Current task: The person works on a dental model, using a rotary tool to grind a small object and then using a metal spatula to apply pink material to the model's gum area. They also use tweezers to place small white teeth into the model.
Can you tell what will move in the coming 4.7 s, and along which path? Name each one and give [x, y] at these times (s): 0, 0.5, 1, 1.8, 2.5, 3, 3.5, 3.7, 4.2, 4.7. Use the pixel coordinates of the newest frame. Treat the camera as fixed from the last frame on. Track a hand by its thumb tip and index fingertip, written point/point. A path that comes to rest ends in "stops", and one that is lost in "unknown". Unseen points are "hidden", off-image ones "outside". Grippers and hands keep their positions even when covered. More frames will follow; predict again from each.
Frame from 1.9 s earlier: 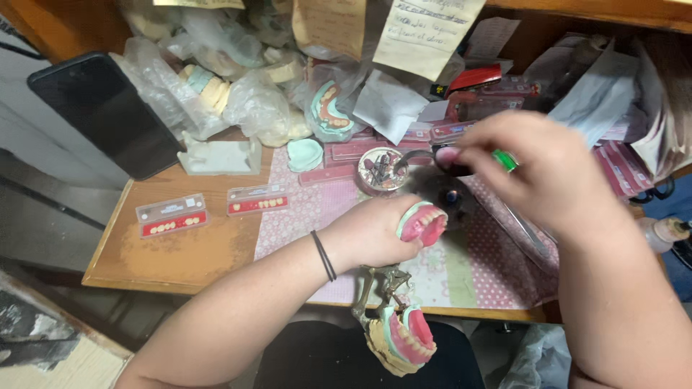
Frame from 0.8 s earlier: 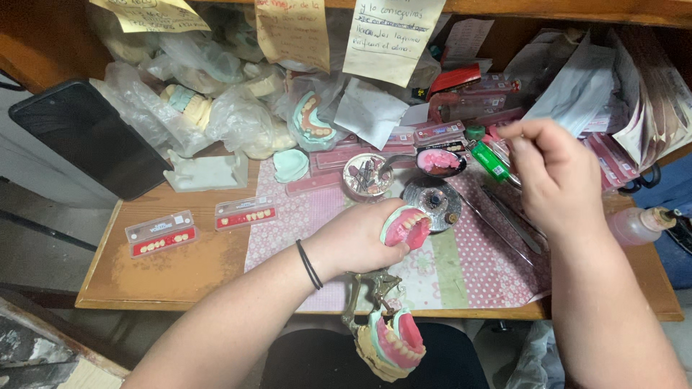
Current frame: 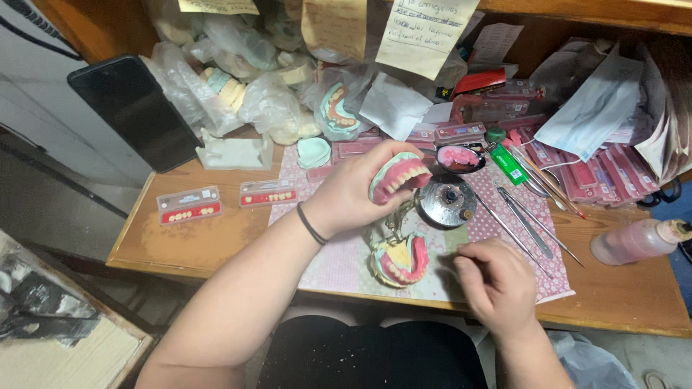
small white artificial tooth: hidden hidden hidden hidden hidden hidden [174, 227] [156, 300] outside outside
left hand: [408, 196]/[416, 155] [402, 210]/[406, 146] [227, 175]/[236, 179] [180, 217]/[177, 198] [184, 223]/[177, 228] [195, 229]/[188, 220] [176, 236]/[168, 228] [155, 306]/[144, 301] outside outside
right hand: [459, 258]/[460, 256] [457, 249]/[461, 240] [502, 260]/[486, 250] [188, 287]/[199, 211] [191, 288]/[202, 213] [191, 287]/[204, 214] [182, 263]/[196, 207] [160, 293]/[161, 301] outside outside

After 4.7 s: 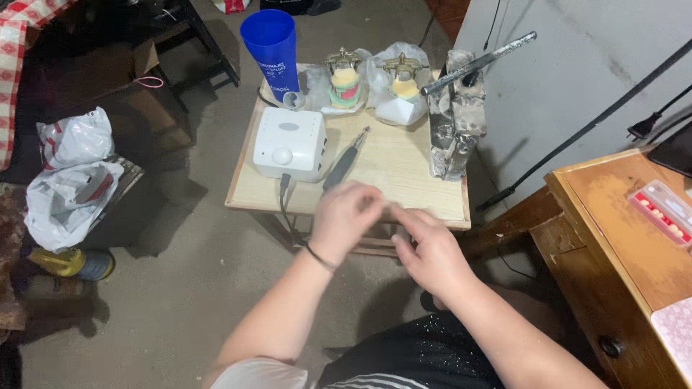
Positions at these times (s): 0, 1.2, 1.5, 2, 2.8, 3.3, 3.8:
small white artificial tooth: [386, 204] hidden hidden [458, 248] [456, 247] [464, 251] [464, 249]
dark gray rotary grinding handpiece: [344, 163] [457, 250] [462, 263] [473, 271] [468, 268] stops
left hand: [385, 200]/[381, 197] [313, 186]/[323, 182] [338, 179]/[341, 176] [462, 257]/[457, 248] [462, 250]/[458, 242] [466, 255]/[465, 246] [467, 254]/[462, 247]
right hand: [398, 236]/[389, 205] [459, 216]/[447, 218] [468, 225]/[452, 256] [454, 249]/[451, 258] [444, 264]/[467, 272] [448, 259]/[468, 276] [452, 256]/[470, 273]

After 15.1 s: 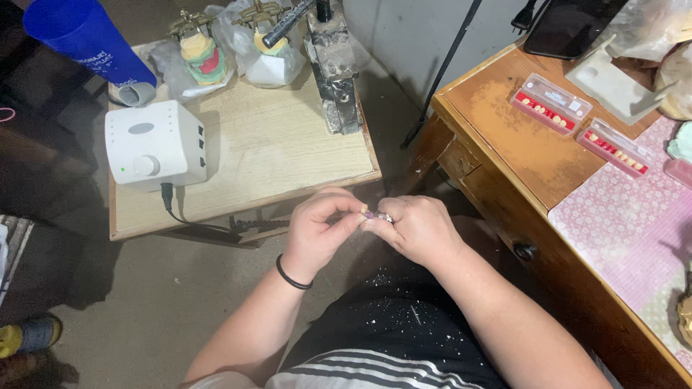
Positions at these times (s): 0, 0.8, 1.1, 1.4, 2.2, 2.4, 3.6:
dark gray rotary grinding handpiece: [389, 218] [388, 217] [387, 217] [386, 219] [404, 212] [401, 212] [408, 207]
left hand: [363, 213]/[362, 209] [364, 211]/[361, 205] [363, 211]/[361, 204] [363, 211]/[362, 204] [366, 213]/[366, 207] [369, 215]/[375, 208] [306, 206]/[310, 205]
right hand: [364, 218]/[386, 224] [364, 217]/[388, 226] [365, 215]/[384, 229] [363, 217]/[381, 229] [371, 211]/[368, 217] [371, 214]/[373, 222] [389, 225]/[407, 197]

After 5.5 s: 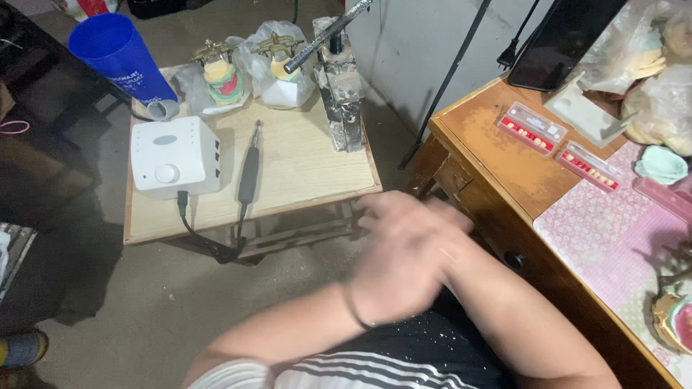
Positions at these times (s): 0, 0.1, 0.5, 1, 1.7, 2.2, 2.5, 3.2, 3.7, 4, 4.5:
metal articulator with pink wax denture models: [676, 292] [676, 292] [676, 292] [676, 292] [676, 292] outside outside outside outside stops
left hand: [442, 239]/[454, 231] [481, 283]/[486, 276] [337, 186]/[338, 184] [587, 215]/[589, 210] outside outside outside outside outside outside outside
right hand: [386, 206]/[384, 205] [352, 230]/[349, 224] [408, 237]/[396, 209] outside outside outside outside outside outside outside outside

